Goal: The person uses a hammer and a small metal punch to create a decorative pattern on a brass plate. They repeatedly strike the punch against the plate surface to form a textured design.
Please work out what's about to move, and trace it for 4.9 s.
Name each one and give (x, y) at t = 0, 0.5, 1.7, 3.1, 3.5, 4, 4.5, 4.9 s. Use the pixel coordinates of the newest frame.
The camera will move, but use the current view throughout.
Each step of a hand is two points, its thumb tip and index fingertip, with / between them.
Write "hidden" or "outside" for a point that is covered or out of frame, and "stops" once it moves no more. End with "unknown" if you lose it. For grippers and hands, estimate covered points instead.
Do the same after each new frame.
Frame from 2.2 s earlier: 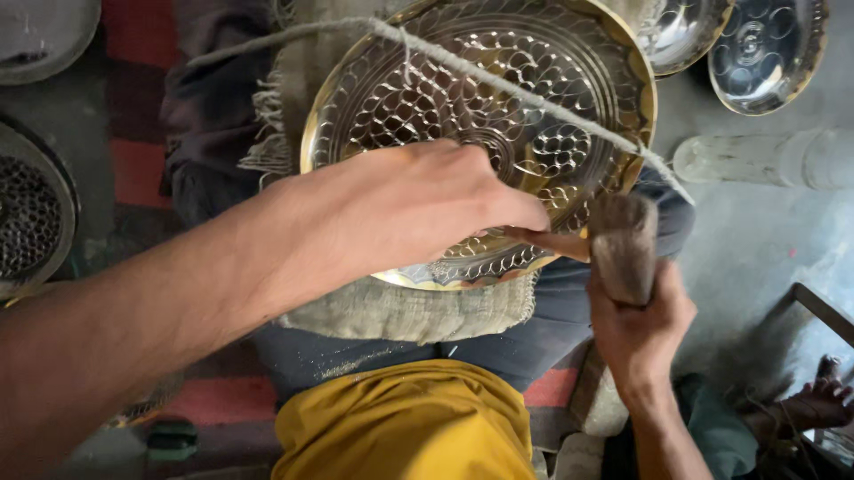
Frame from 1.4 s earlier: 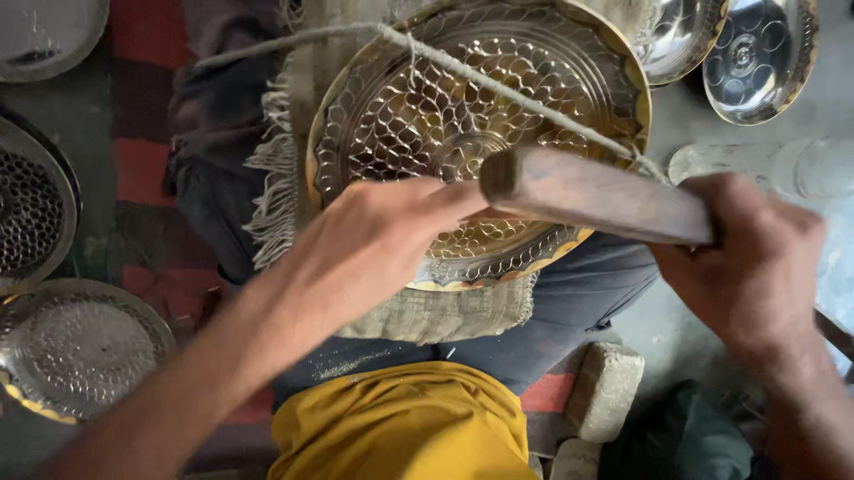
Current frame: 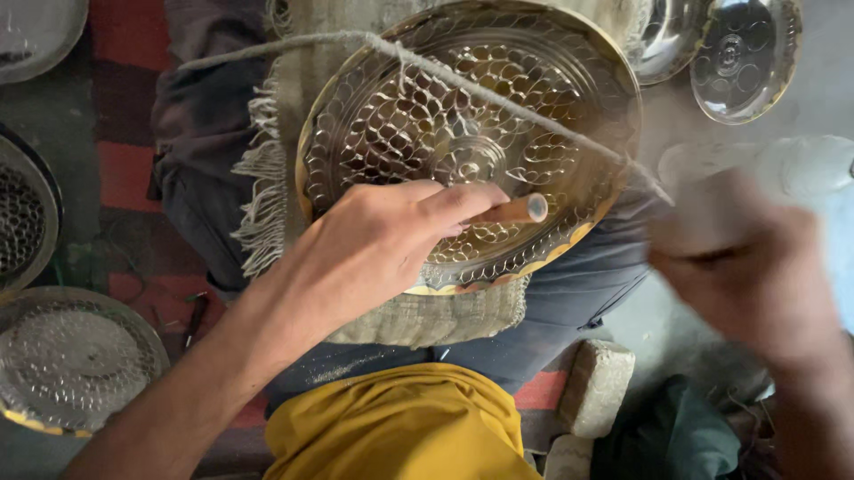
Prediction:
wooden mallet bar: (687, 200) (654, 293) (592, 187) (763, 211) (675, 294) (717, 318) (749, 272) (793, 109)
wooden-handled metal punch: (503, 212) (537, 265) (473, 217) (581, 212) (577, 248) (573, 253) (575, 239) (499, 183)
left hand: (449, 221)/(505, 180) (466, 232)/(511, 236) (452, 228)/(470, 186) (485, 199)/(570, 189) (501, 213)/(556, 222) (507, 211)/(551, 228) (473, 206)/(543, 216) (478, 197)/(500, 157)
right hand: (660, 229)/(693, 215) (581, 295)/(595, 301) (662, 215)/(689, 195) (654, 254)/(658, 263) (598, 281)/(603, 295) (587, 288)/(588, 297) (623, 260)/(632, 266) (675, 187)/(700, 183)

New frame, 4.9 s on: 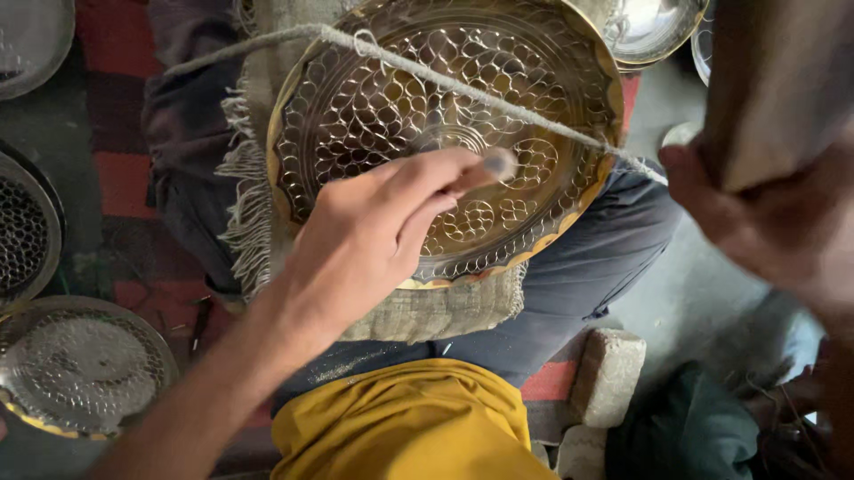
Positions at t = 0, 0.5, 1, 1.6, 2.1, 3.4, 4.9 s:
wooden mallet bar: (781, 80) (667, 72) (831, 190) (764, 207) (606, 295) (642, 184) (746, 249)
wooden-handled metal punch: (476, 176) (508, 172) (545, 182) (562, 214) (551, 267) (533, 204) (551, 226)
left hand: (457, 191)/(475, 149) (476, 210)/(503, 165) (459, 188)/(539, 158) (463, 200)/(554, 190) (473, 219)/(528, 239) (443, 207)/(518, 183) (448, 220)/(526, 213)
right hand: (663, 169)/(689, 163) (642, 190)/(658, 172) (691, 193)/(710, 179) (624, 250)/(637, 261) (557, 287)/(571, 295) (646, 216)/(680, 204) (614, 248)/(627, 260)

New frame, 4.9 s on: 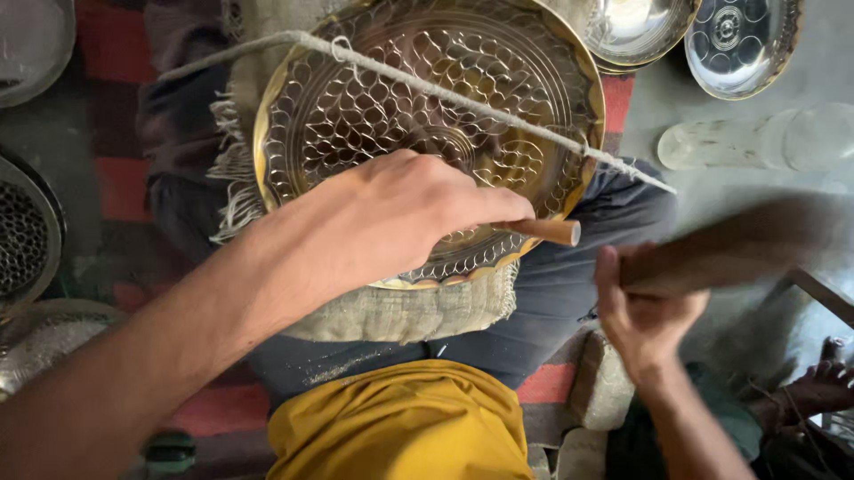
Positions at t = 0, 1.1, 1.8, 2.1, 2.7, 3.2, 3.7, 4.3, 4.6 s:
wooden mallet bar: (734, 248) (548, 175) (595, 182) (769, 119) (478, 132) (431, 126) (728, 29) (774, 105) (619, 246)
wooden-handled metal punch: (536, 228) hidden (499, 206) (483, 199) (443, 200) (421, 198) (428, 188) (509, 208) (529, 242)
left hand: (436, 223)/(512, 215) (447, 216)/(494, 175) (433, 223)/(494, 187) (453, 225)/(484, 183) (430, 223)/(437, 180) (429, 224)/(420, 188) (431, 213)/(425, 169) (435, 219)/(498, 193) (443, 226)/(517, 217)
right hand: (604, 249)/(618, 261) (638, 200)/(648, 178) (621, 215)/(648, 210) (641, 197)/(654, 206) (612, 158)/(648, 128) (612, 157)/(607, 109) (619, 130)/(637, 84) (630, 224)/(642, 219) (584, 265)/(604, 275)

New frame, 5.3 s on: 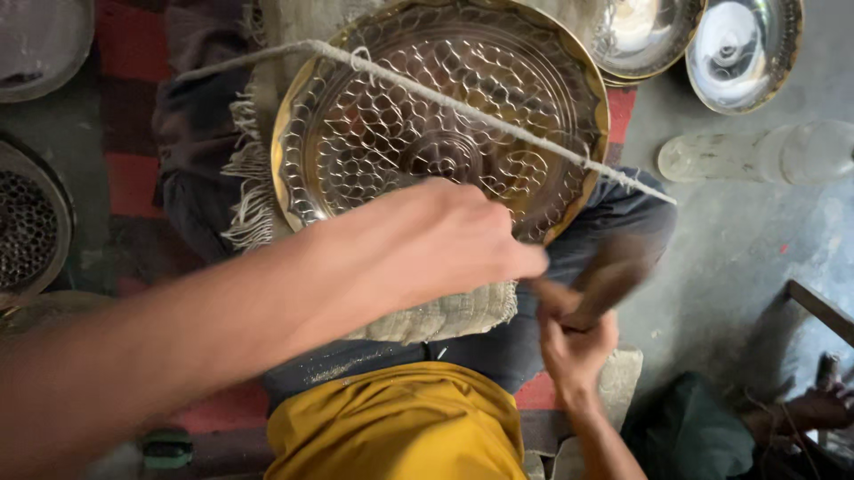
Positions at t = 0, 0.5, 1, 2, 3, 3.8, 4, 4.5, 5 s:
wooden mallet bar: (607, 283) (755, 164) (641, 74) (456, 130) (684, 166) (583, 111) (695, 118) (699, 249) (634, 225)
wooden-handled metal punch: (550, 292) (401, 206) (406, 205) (393, 216) (383, 217) (287, 234) (302, 225) (469, 209) (489, 223)
left hand: (478, 262)/(498, 262) (402, 233)/(400, 181) (402, 241)/(402, 192) (405, 236)/(394, 202) (399, 227)/(388, 172) (363, 188)/(307, 181) (373, 165)/(327, 177) (449, 236)/(481, 191) (421, 235)/(476, 213)
right hand: (546, 296)/(562, 288) (641, 237)/(657, 199) (613, 191)/(639, 101) (587, 193)/(606, 141) (602, 260)/(613, 231) (578, 192)/(620, 173) (569, 212)/(605, 199) (600, 252)/(610, 258) (622, 238)/(648, 233)

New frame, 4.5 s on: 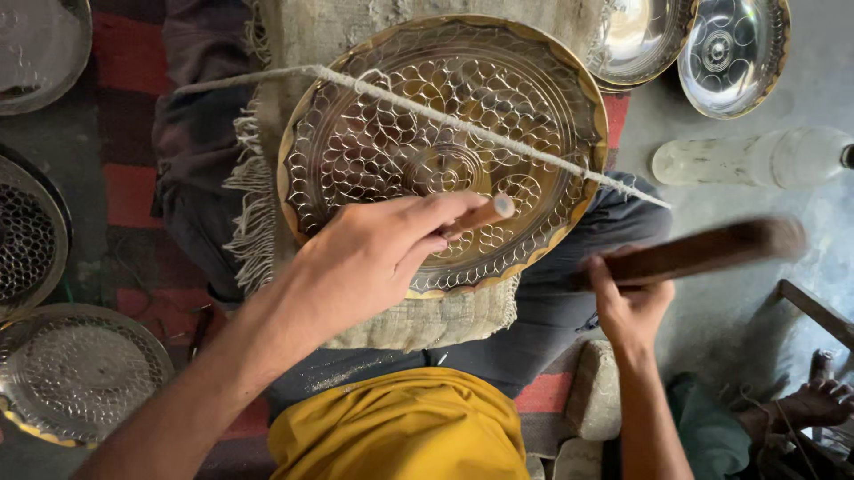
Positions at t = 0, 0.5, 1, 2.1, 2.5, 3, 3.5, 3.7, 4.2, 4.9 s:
wooden mallet bar: (701, 252) (636, 229) (551, 159) (414, 142) (496, 186) (646, 205) (577, 224) (545, 186) (405, 124) (400, 77)
wooden-handled metal punch: (474, 219) (493, 231) (447, 217) (434, 227) (433, 234) (503, 232) (495, 237) (467, 224) (387, 231) (423, 221)
left hand: (453, 245)/(486, 200) (425, 244)/(479, 221) (428, 242)/(439, 198) (434, 242)/(430, 215) (434, 237)/(432, 206) (447, 246)/(504, 218) (439, 251)/(496, 223) (451, 247)/(470, 203) (419, 250)/(394, 224) (430, 241)/(421, 204)
right hand: (602, 255)/(612, 262) (624, 243)/(650, 237) (639, 188)/(666, 158) (601, 206)/(595, 135) (620, 170)/(637, 141) (632, 239)/(653, 223) (606, 255)/(628, 257) (626, 218)/(655, 197) (596, 163)/(605, 125) (615, 168)/(627, 100)

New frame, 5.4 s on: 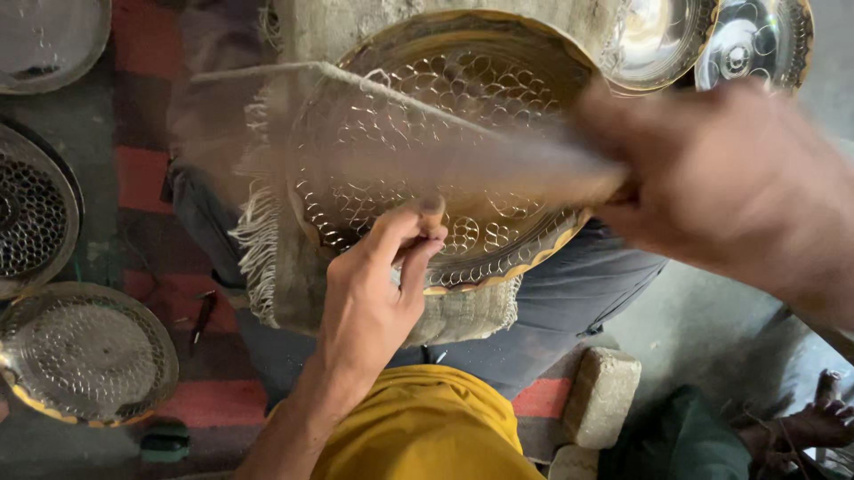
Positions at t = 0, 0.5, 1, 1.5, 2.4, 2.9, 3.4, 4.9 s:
wooden mallet bar: (414, 157) (511, 177) (734, 260) (746, 203) (826, 85) (641, 84) (425, 122) (588, 196)
wooden-handled metal punch: (431, 217) (481, 224) (523, 271) (549, 219) (433, 194) (441, 206) (400, 213) (481, 222)
left hand: (435, 242)/(433, 212) (456, 250)/(479, 206) (441, 257)/(517, 256) (460, 193)/(514, 189) (423, 217)/(427, 168) (429, 238)/(434, 192) (417, 241)/(395, 197) (456, 251)/(483, 203)
right hand: (597, 176)/(596, 135) (633, 223)/(653, 194) (583, 299)/(597, 304) (592, 266)/(605, 268) (675, 187)/(712, 169) (654, 191)/(696, 154) (622, 165)/(630, 116) (639, 252)/(678, 218)

